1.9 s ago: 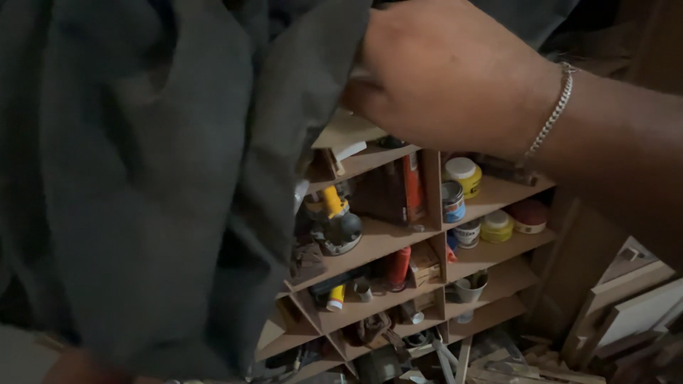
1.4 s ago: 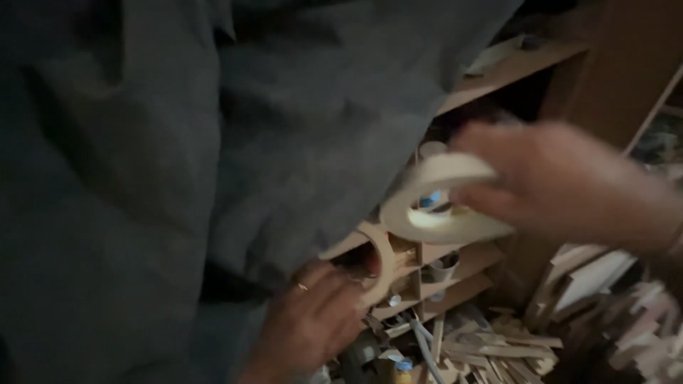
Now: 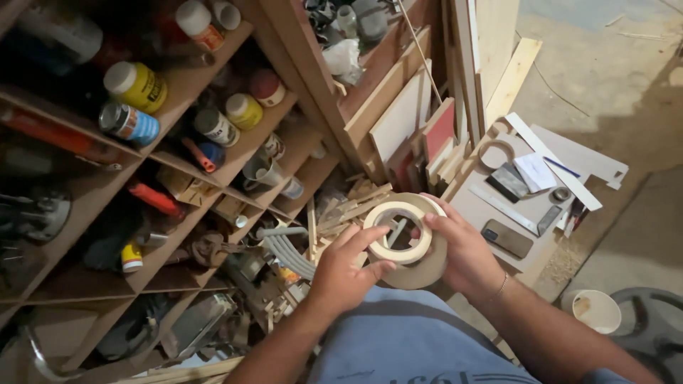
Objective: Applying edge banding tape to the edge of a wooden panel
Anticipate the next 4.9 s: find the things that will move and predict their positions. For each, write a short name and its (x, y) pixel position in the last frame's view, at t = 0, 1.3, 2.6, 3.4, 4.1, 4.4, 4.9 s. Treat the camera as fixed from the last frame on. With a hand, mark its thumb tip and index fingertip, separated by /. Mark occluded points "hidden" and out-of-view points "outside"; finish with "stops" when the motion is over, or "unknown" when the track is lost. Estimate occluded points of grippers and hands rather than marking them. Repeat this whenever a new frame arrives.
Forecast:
large roll of edge banding tape: (412, 254) (467, 293) (568, 273) (624, 284) (640, 276) (605, 220) (561, 207)
small roll of edge banding tape: (397, 231) (250, 84) hidden hidden hidden hidden hidden
left hand: (397, 266)/(388, 226) (271, 107)/(260, 110) (532, 257)/(546, 247) (619, 250)/(619, 244) (601, 268)/(613, 253) (588, 223)/(579, 218) (524, 181)/(545, 196)
right hand: (425, 215)/(419, 194) (481, 275)/(480, 267) (612, 304)/(595, 283) (680, 292)/(662, 288) outside (678, 262)/(670, 254) (643, 269)/(647, 281)

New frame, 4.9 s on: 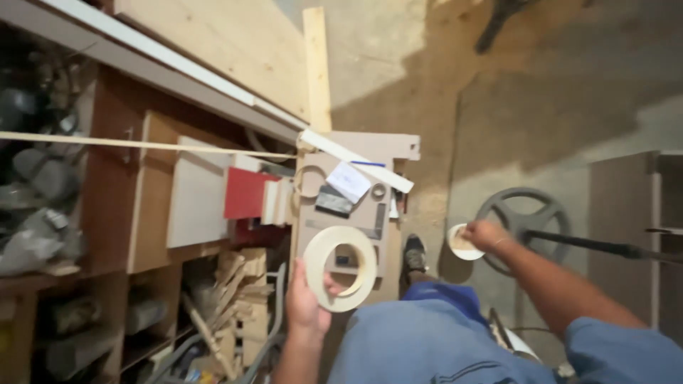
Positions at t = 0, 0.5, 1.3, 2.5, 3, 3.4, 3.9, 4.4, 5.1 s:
large roll of edge banding tape: (339, 268) (339, 238) (376, 142) outside outside outside outside outside outside
left hand: (297, 261)/(322, 266) (343, 257)/(342, 231) (380, 159)/(377, 147) (420, 19)/(407, 12) (462, 7)/(446, 3) (493, 34)/(489, 29) outside outside outside
right hand: (457, 234)/(465, 240) (379, 207)/(378, 204) (386, 109)/(362, 111) outside outside outside outside outside outside

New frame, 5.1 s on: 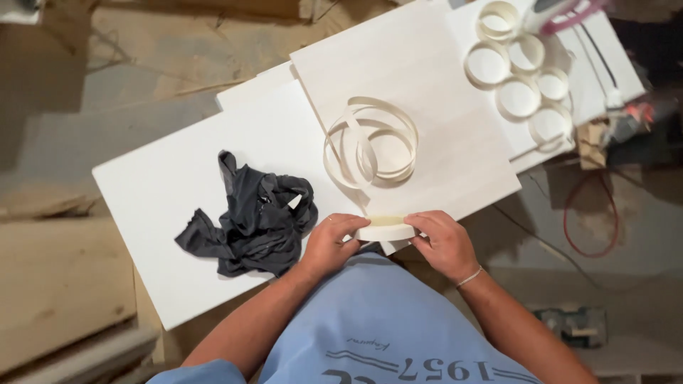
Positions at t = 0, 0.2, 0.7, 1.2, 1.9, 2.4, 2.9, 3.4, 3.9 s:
large roll of edge banding tape: (384, 229) (394, 211) (420, 195) (379, 191) (367, 186) (355, 200) (347, 200) (343, 206) (339, 212)
loosely coiled edge banding strip: (371, 144) (371, 144) (372, 144) (378, 149) (366, 157) (361, 165) (360, 174) stops
left hand: (360, 241)/(367, 223) (376, 226)/(375, 204) (369, 174)/(364, 178) (371, 199)/(368, 200) (367, 206)/(361, 209) (356, 202)/(352, 203) (344, 217)/(337, 217) (330, 224)/(328, 222) (326, 227)/(324, 224)
right hand: (410, 236)/(407, 223) (419, 215)/(415, 202) (434, 197)/(419, 184) (381, 201)/(370, 174) (368, 212)/(361, 182) (350, 231)/(352, 187) (351, 169)/(347, 167) (350, 190)/(344, 180) (357, 198)/(348, 186)

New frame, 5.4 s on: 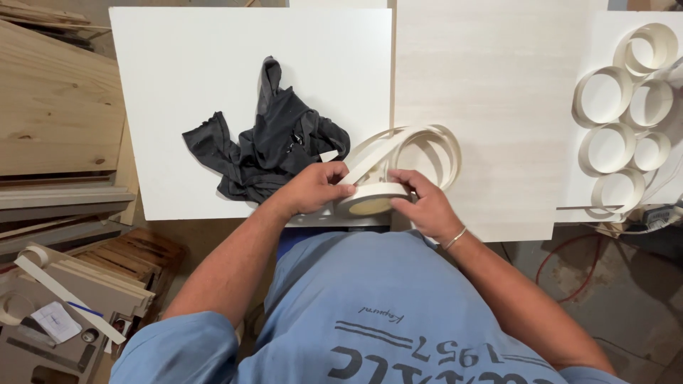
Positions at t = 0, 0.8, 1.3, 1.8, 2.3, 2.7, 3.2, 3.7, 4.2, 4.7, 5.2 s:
large roll of edge banding tape: (374, 198) (428, 211) (541, 208) (607, 186) (657, 240) outside outside (611, 195) (577, 186) (565, 188) (574, 190)
loosely coiled edge banding strip: (406, 160) (409, 154) (391, 148) (374, 138) (409, 136) (402, 133) stops
left hand: (352, 191)/(350, 188) (394, 171)/(386, 168) (364, 135)/(365, 138) (437, 174)/(428, 174) (510, 180)/(489, 180) (592, 248)/(587, 255) (540, 191)/(535, 202) (497, 174)/(494, 183) (517, 185)/(508, 186) (511, 227)/(506, 224) (492, 227)/(487, 227)
right hand: (390, 203)/(390, 175) (444, 224)/(447, 208) (573, 200)/(577, 191) (636, 173)/(639, 163) (650, 235)/(656, 206) (679, 261)/(670, 242) (675, 249)/(669, 232) (588, 198)/(587, 179) (553, 213)/(553, 207) (543, 215)/(544, 209) (543, 219)/(543, 214)

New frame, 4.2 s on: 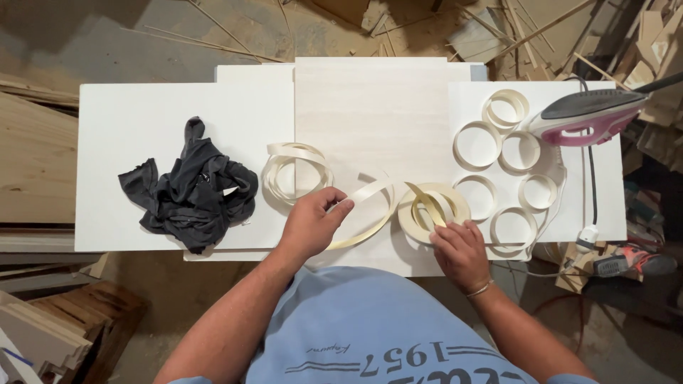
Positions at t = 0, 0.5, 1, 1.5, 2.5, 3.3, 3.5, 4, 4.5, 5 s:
large roll of edge banding tape: (433, 213) (432, 218) (429, 218) (417, 224) (424, 231) (420, 225) (420, 227) (413, 226) stops
left hand: (349, 203)/(349, 206) (360, 245)/(363, 244) (349, 247)/(351, 249) (389, 226)/(386, 204) (419, 207)/(421, 198) (409, 193)/(402, 182) (377, 198)/(375, 186) (385, 211)/(382, 210) (351, 224)/(346, 217) (315, 214)/(306, 216)
right hand: (433, 244)/(430, 237) (433, 249)/(430, 242) (424, 249)/(424, 245) (414, 255)/(413, 253) (419, 259)/(418, 254) (418, 259)/(419, 251) (419, 261)/(423, 251) (394, 223)/(398, 198) (450, 186)/(457, 189) (440, 156)/(452, 159)

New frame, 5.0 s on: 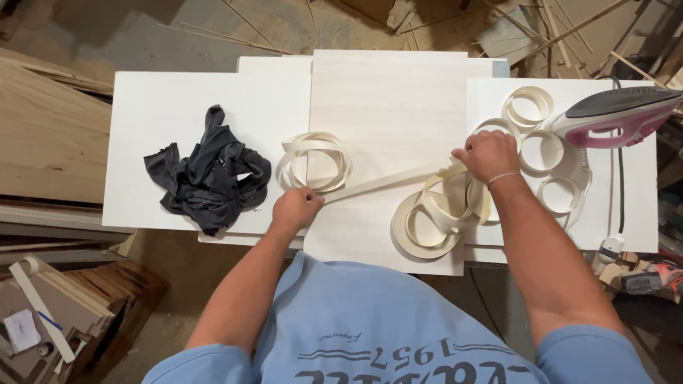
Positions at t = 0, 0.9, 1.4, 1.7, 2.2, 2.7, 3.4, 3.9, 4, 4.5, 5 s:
loosely coiled edge banding strip: (314, 163) (314, 163) (314, 163) (309, 137) (331, 138) (328, 134) (346, 101) (369, 118) (377, 117) (394, 125) (431, 113)
left hand: (323, 201)/(315, 204) (319, 188)/(311, 190) (337, 176)/(327, 164) (344, 169)/(340, 171) (340, 171)/(336, 171) (334, 173)/(332, 172) (228, 120)/(221, 113) (243, 145)/(241, 142) (269, 159)/(269, 156) (273, 148)/(270, 145) (324, 154)/(322, 152)
right hand: (454, 150)/(467, 154) (346, 202)/(341, 186) (353, 199)/(353, 192) (353, 191)/(356, 185) (363, 177)/(374, 173) (361, 170)/(360, 162) (453, 98)/(458, 90) (405, 146)/(417, 117) (364, 161)/(368, 117) (394, 147)/(398, 145) (339, 161)/(344, 153)

